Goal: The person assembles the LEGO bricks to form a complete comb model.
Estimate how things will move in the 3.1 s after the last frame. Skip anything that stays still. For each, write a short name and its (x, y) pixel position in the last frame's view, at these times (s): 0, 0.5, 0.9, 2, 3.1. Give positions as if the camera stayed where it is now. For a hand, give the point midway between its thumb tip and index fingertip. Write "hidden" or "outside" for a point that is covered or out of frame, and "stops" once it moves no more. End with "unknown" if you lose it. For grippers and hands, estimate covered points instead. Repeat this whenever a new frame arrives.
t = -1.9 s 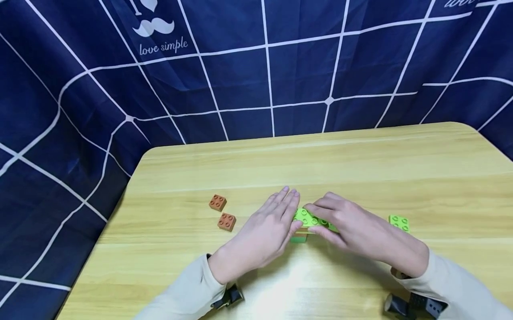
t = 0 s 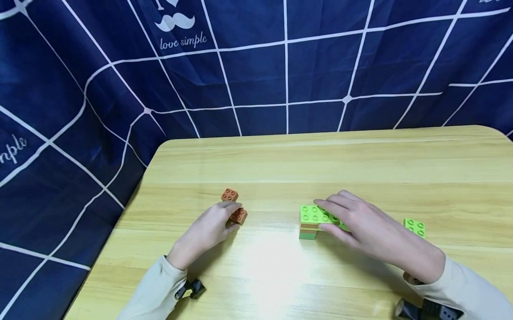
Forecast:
orange square LEGO brick: (239, 216) (250, 216) (275, 211) (315, 210) (317, 207)
left hand: (246, 217) (257, 216) (283, 212) (322, 213) (322, 210)
right hand: (323, 214) (324, 214) (332, 216) (335, 218) (325, 209)

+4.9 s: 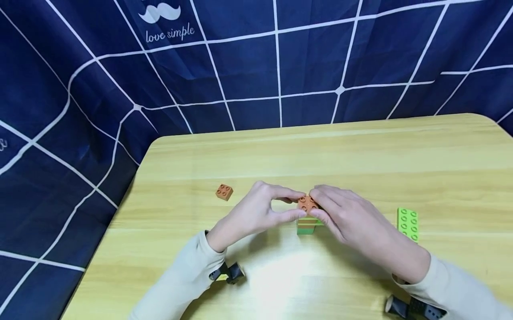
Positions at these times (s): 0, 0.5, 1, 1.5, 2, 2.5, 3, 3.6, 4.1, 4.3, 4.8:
lime green LEGO plate: hidden hidden (342, 209) (343, 213) (345, 210) (346, 206) (341, 194) (340, 181) (334, 183) (332, 184) (327, 191)
right hand: (317, 207) (318, 201) (357, 193) (352, 208) (352, 212) (360, 214) (356, 197) (353, 182) (345, 182) (346, 185) (340, 190)

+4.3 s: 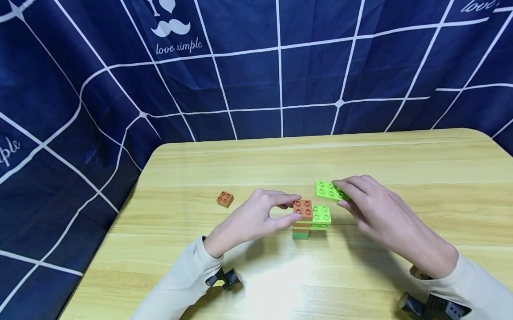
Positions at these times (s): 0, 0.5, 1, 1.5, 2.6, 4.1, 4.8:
orange square LEGO brick: (303, 210) (304, 210) (304, 213) (309, 218) (310, 225) (307, 223) (306, 222)
lime green LEGO plate: (332, 191) (327, 197) (319, 205) (319, 206) (319, 212) (316, 210) (316, 209)
left hand: (309, 208) (309, 208) (310, 208) (313, 221) (313, 222) (316, 208) (316, 210)
right hand: (345, 192) (339, 197) (331, 205) (329, 207) (326, 212) (323, 209) (322, 210)

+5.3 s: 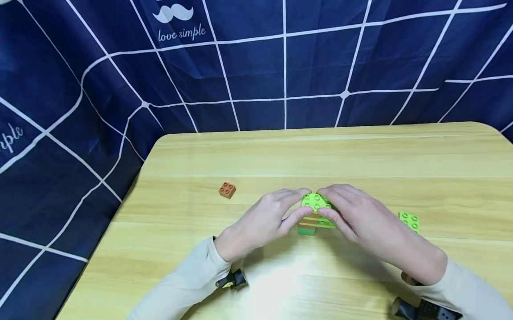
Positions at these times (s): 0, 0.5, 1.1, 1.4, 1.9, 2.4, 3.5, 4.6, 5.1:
orange square LEGO brick: (227, 190) (227, 190) (227, 190) (227, 190) (229, 189) (231, 188) (261, 192) (281, 196) (287, 192)
left hand: (320, 203) (317, 201) (315, 198) (309, 194) (275, 175) (236, 193) (270, 195) (290, 195) (296, 192)

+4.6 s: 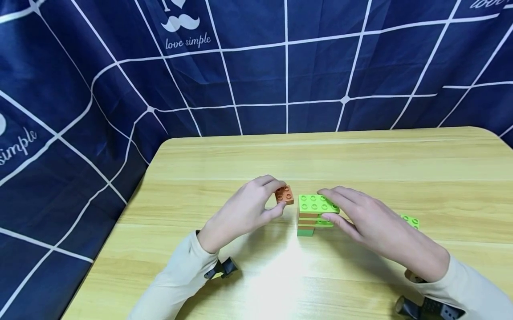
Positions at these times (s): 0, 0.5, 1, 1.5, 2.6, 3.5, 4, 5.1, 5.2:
orange square LEGO brick: (284, 196) (289, 192) (296, 192) (309, 197) stops
left hand: (293, 196) (298, 192) (305, 192) (319, 198) (318, 195) (316, 194) stops
right hand: (327, 204) (327, 204) (326, 204) (327, 204) (327, 205) (317, 194) stops

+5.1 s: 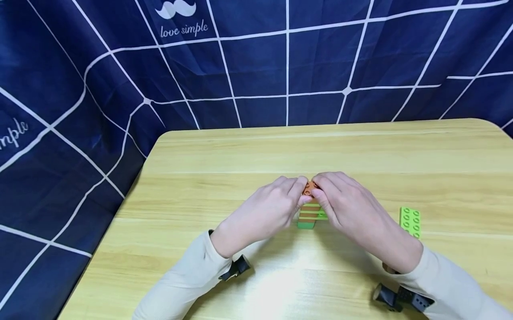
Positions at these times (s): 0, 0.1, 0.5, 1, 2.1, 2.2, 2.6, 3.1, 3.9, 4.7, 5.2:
lime green LEGO plate: (410, 222) (410, 222) (410, 222) hidden (414, 225) (414, 223) (408, 206) (383, 187) (360, 170) (349, 170) (337, 177)
left hand: (316, 192) (316, 193) (317, 195) (318, 193) (318, 195) (319, 191) (320, 188) (321, 189) (324, 184) (323, 188) (322, 190)
right hand: (320, 191) (321, 191) (319, 191) (335, 187) (426, 227) (423, 226) (411, 204) (388, 187) (368, 171) (356, 173) (345, 178)

